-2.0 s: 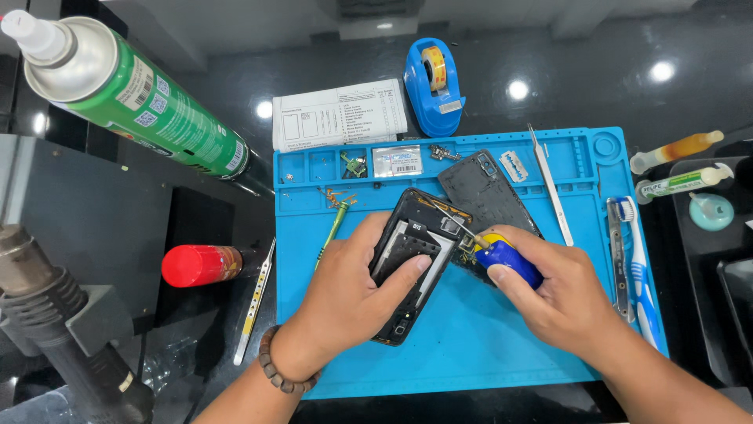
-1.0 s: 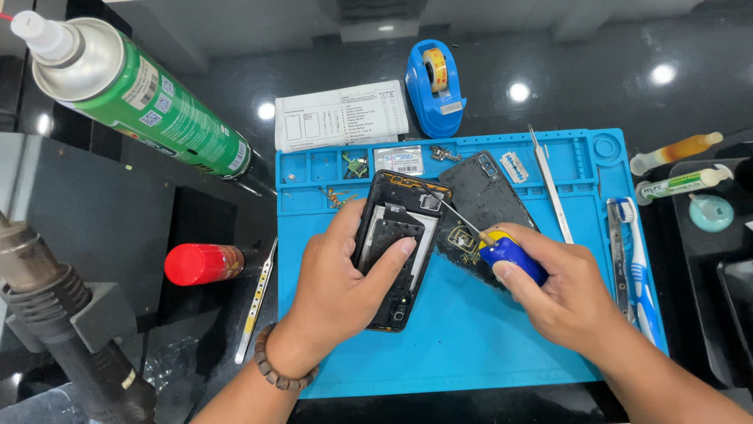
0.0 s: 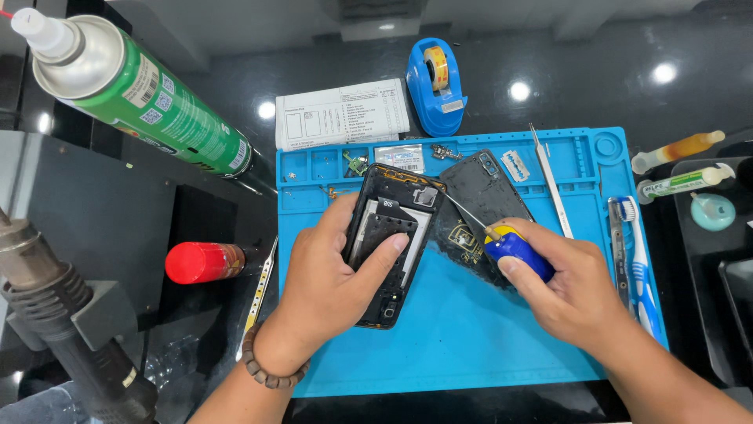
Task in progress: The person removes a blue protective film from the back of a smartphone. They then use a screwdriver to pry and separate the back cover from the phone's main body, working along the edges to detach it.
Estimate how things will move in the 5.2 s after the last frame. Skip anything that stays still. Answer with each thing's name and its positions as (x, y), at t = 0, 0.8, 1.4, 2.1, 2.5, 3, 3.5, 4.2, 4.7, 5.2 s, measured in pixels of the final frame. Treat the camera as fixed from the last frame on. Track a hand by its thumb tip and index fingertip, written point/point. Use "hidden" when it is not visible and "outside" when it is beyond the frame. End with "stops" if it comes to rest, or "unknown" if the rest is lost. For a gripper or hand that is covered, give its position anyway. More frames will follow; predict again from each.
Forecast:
black smartphone body with exposed internals: (392, 245) (389, 247) (440, 285) (439, 263) (439, 206) (351, 220) (352, 207) (359, 213) (347, 219) (384, 240)
blue and yellow electric screwdriver tool: (514, 252) (519, 249) (521, 246) (548, 244) (532, 258) (495, 276) (493, 280) (495, 287) (489, 291) (501, 276)
left hand: (398, 238)/(388, 198) (398, 242)/(387, 208) (458, 295)/(449, 254) (378, 228)/(415, 199) (394, 255)/(408, 197) (357, 215)/(326, 173) (360, 210)/(319, 154) (372, 226)/(329, 158) (354, 226)/(313, 165) (389, 246)/(355, 183)
right hand: (504, 263)/(494, 232) (507, 260)/(498, 227) (495, 265)/(494, 221) (511, 246)/(521, 208) (482, 281)/(526, 207) (488, 290)/(470, 255) (490, 289)/(471, 260) (487, 300)/(471, 262) (480, 305)/(466, 270) (493, 289)/(482, 257)

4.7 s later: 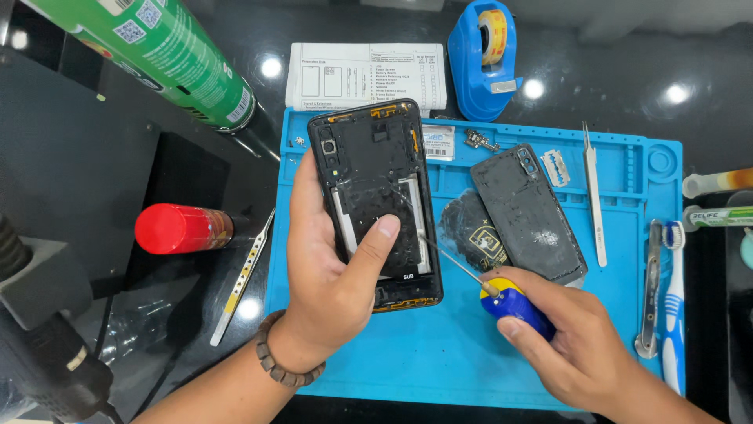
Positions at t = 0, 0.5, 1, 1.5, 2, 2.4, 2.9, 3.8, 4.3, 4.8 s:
black smartphone body with exposed internals: (375, 206) (415, 238) (424, 244) (430, 245) (442, 253) (446, 254) (450, 258) stops
blue and yellow electric screwdriver tool: (513, 306) (531, 292) (537, 284) (525, 295) (532, 290) (531, 289) (535, 284) (544, 278) stops
left hand: (387, 217)/(340, 131) (426, 248)/(388, 161) (436, 253)/(404, 171) (444, 257)/(416, 171) (453, 268)/(429, 180) (456, 271)/(437, 183) (457, 275)/(439, 187) (460, 273)/(441, 187) stops
right hand: (502, 321)/(488, 278) (521, 306)/(509, 266) (529, 297)/(514, 260) (511, 309)/(501, 266) (520, 305)/(509, 262) (518, 304)/(508, 262) (522, 300)/(511, 255) (531, 291)/(523, 248) (532, 289)/(526, 248) (538, 290)/(530, 246)

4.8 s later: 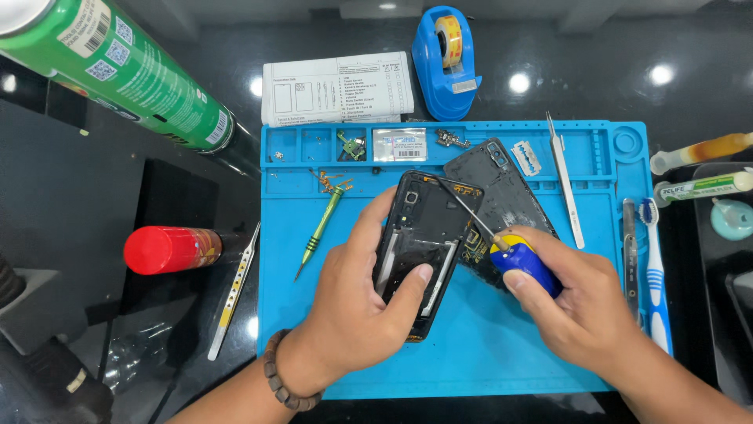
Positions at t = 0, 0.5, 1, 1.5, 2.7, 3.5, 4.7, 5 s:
black smartphone body with exposed internals: (421, 253) (430, 260) (429, 258) (427, 257) (390, 250) (384, 252) stops
blue and yellow electric screwdriver tool: (521, 264) (517, 269) (506, 281) (504, 281) (563, 267) (416, 410) (452, 385) (452, 385)
left hand: (427, 265)/(407, 184) (434, 277)/(430, 199) (434, 275)/(433, 211) (433, 277)/(435, 220) (395, 234)/(373, 227) (403, 315)/(432, 349) (466, 320)/(467, 350) (469, 320)/(467, 352)
right hand: (510, 276)/(501, 235) (504, 281)/(490, 246) (492, 297)/(479, 255) (489, 294)/(478, 254) (582, 249)/(541, 201) (460, 319)/(463, 315) (464, 260)/(460, 268) (472, 245)/(459, 252)

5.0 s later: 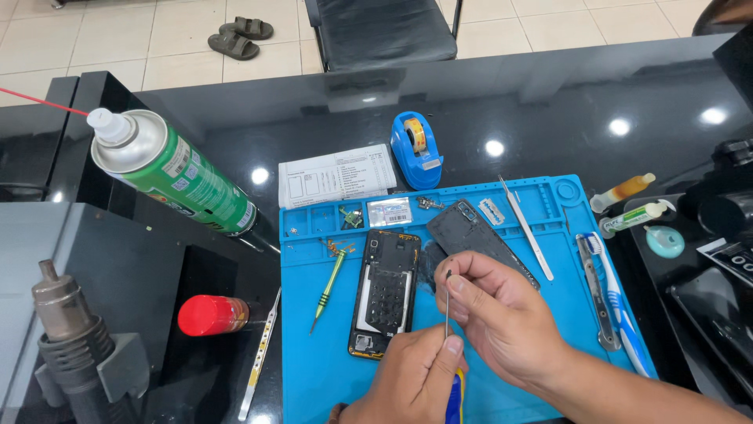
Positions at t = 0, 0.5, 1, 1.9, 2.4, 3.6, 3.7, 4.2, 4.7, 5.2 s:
blue and yellow electric screwdriver tool: (454, 395) (461, 413) (443, 396) (434, 381) (424, 359) (470, 320) (469, 317) (468, 318) (467, 320) (474, 312)
black phone back cover: (478, 245) (478, 245) (478, 245) (433, 278) (380, 263) (341, 247) (343, 247) (336, 256) (326, 256) (313, 260)
left hand: (458, 335)/(464, 368) (475, 364)/(476, 392) (446, 326)/(458, 359) (420, 300)/(454, 298) (397, 310)/(404, 265) (343, 270)/(284, 227) (338, 271)/(335, 226) (352, 265)/(327, 232) (332, 266)/(308, 230) (316, 266)/(289, 234)
right hand: (451, 278)/(443, 285) (580, 229)/(567, 249) (534, 226)/(541, 194) (473, 281)/(473, 270) (419, 396)/(411, 307) (462, 326)/(444, 301) (458, 323)/(442, 299) (457, 324)/(444, 295) (458, 328)/(444, 300) (464, 322)/(453, 285)

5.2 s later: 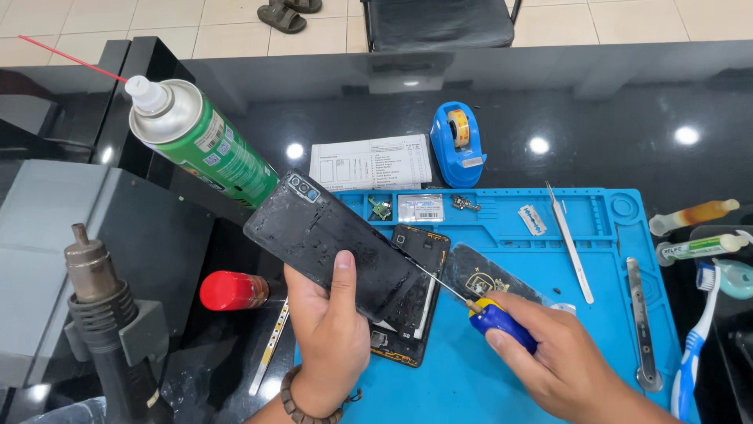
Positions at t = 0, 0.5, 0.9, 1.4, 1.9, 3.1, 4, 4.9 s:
black phone back cover: (337, 250) (344, 248) (351, 249) (368, 253) (364, 254) (376, 261) (388, 270) (402, 277)
left hand: (339, 259)/(315, 221) (352, 262)/(329, 222) (359, 264)/(334, 222) (376, 272)/(354, 230) (370, 271)/(351, 233) (385, 280)/(368, 242) (396, 289)/(380, 249) (411, 298)/(393, 250)

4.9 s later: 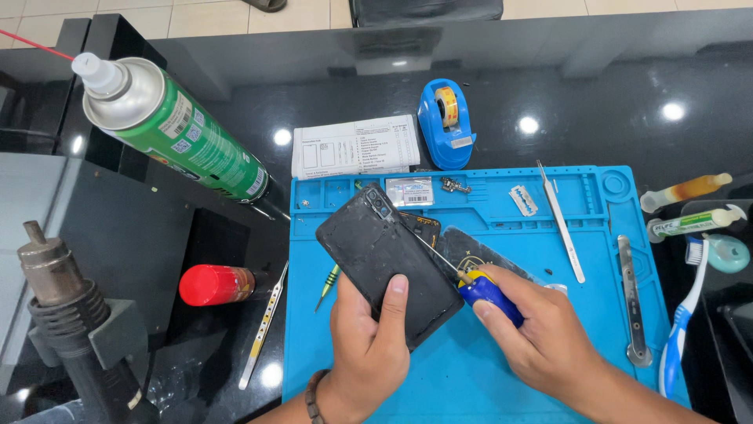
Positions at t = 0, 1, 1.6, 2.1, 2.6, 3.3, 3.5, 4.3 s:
blue and yellow electric screwdriver tool: (487, 297) (491, 301) (493, 299) (496, 295) (500, 295) stops
black phone back cover: (389, 265) (383, 256) (393, 265) (394, 264) (402, 271) stops
left hand: (399, 286)/(379, 237) (388, 275)/(371, 230) (399, 279)/(388, 234) (397, 278)/(387, 231) (405, 279)/(414, 254) stops
right hand: (474, 306)/(466, 266) (478, 310)/(472, 270) (481, 309)/(472, 269) (484, 306)/(474, 268) (489, 308)/(481, 264) stops

